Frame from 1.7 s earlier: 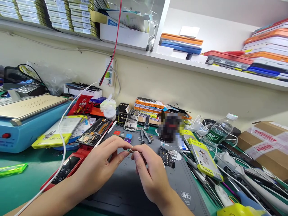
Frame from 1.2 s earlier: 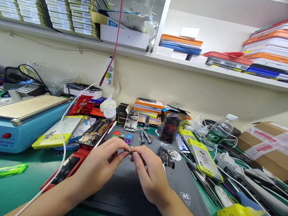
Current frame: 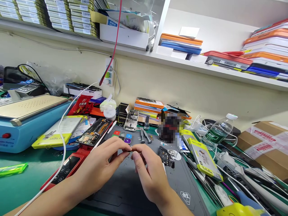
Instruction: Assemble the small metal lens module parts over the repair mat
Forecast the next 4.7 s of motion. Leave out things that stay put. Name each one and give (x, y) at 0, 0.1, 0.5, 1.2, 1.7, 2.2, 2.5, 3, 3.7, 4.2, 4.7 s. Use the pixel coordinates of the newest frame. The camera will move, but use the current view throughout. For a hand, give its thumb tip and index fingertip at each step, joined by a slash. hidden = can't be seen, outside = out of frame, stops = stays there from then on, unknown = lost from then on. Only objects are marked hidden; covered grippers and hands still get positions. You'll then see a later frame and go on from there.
left hand: (125, 151)/(131, 151) (126, 151)/(131, 151) (126, 152)/(131, 150) (127, 152)/(130, 152) (128, 153)/(130, 155) (128, 153)/(131, 155) (128, 153)/(132, 152) (129, 153)/(129, 155) stops
right hand: (135, 152)/(128, 151) (134, 152)/(129, 148) (133, 152)/(128, 153) (136, 153)/(132, 154) (136, 153)/(130, 154) (135, 153)/(131, 154) (136, 154)/(132, 154) (136, 154)/(132, 155) (135, 155)/(132, 152) (134, 154)/(131, 148) (134, 154)/(130, 147)

